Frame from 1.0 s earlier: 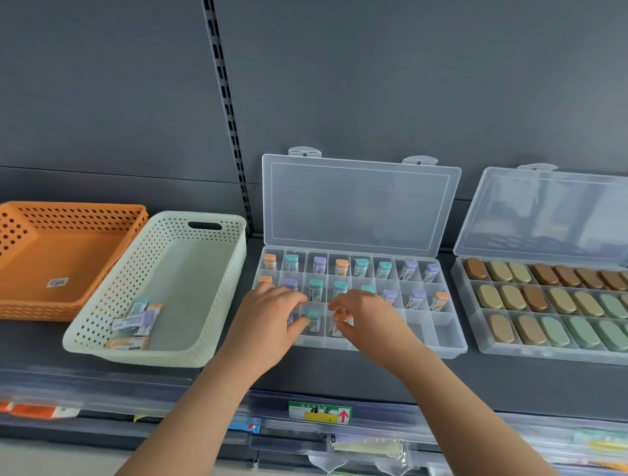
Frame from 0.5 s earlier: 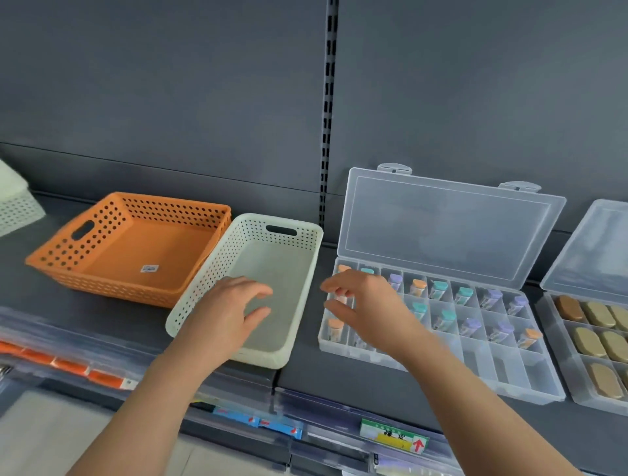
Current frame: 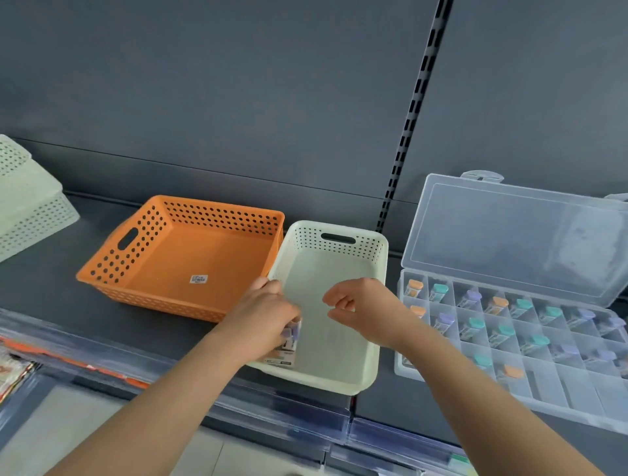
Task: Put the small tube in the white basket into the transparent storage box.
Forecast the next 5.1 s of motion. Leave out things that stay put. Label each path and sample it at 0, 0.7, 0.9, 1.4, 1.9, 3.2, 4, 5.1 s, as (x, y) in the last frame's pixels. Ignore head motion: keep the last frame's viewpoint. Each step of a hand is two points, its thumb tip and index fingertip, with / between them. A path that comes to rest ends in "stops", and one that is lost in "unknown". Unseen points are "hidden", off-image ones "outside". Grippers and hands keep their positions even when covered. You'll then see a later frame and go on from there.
small purple-capped tube: (290, 332) (240, 304) (273, 299) (518, 339) (562, 391) (548, 389) stops
small orange-capped tube: hidden (291, 328) (317, 301) (592, 335) outside (579, 395) stops
small teal-capped tube: (278, 324) (278, 324) (278, 324) (278, 324) (278, 324) (278, 324) (232, 303) (556, 335)
small orange-capped tube: (280, 357) (280, 357) (280, 357) (280, 357) (280, 357) (280, 357) (280, 357) (611, 346)
left hand: (297, 331)/(301, 320) (248, 316)/(250, 300) (283, 309)/(279, 288) (508, 339)/(512, 339) (574, 383)/(568, 378) (308, 327)/(312, 294) (235, 324)/(244, 272) (555, 344)/(567, 327)
right hand: (330, 309)/(324, 299) (290, 332)/(294, 314) (322, 298)/(326, 291) (584, 337)/(595, 333) outside (361, 306)/(351, 287) (273, 340)/(277, 328) (619, 338)/outside

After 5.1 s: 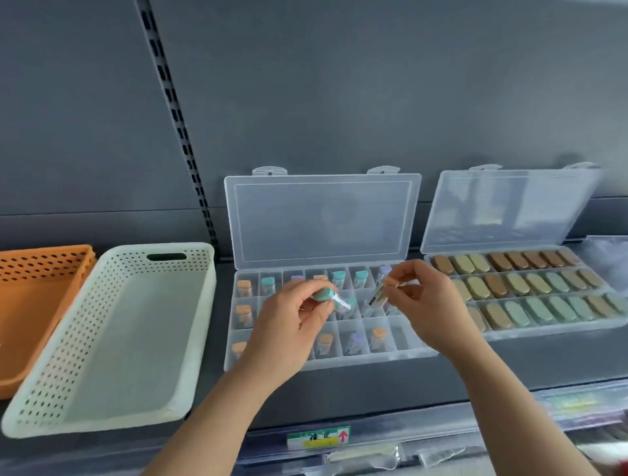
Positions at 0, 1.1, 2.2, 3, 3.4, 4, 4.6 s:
white perforated basket: (118, 336) (118, 336) (118, 336) (118, 336) (136, 338) outside outside
small teal-capped tube: (332, 297) (417, 332) (416, 335) (413, 336) (413, 336) hidden hidden
small orange-capped tube: (381, 292) (446, 311) (438, 334) (434, 335) (434, 335) hidden hidden
left hand: (331, 305)/(339, 288) (428, 327)/(420, 314) (423, 328)/(421, 308) (102, 348)/(92, 317) (56, 375)/(55, 341) outside unknown
right hand: (385, 284)/(391, 280) (445, 306)/(447, 301) (434, 331)/(427, 313) (205, 326)/(221, 300) (203, 341)/(201, 342) outside outside

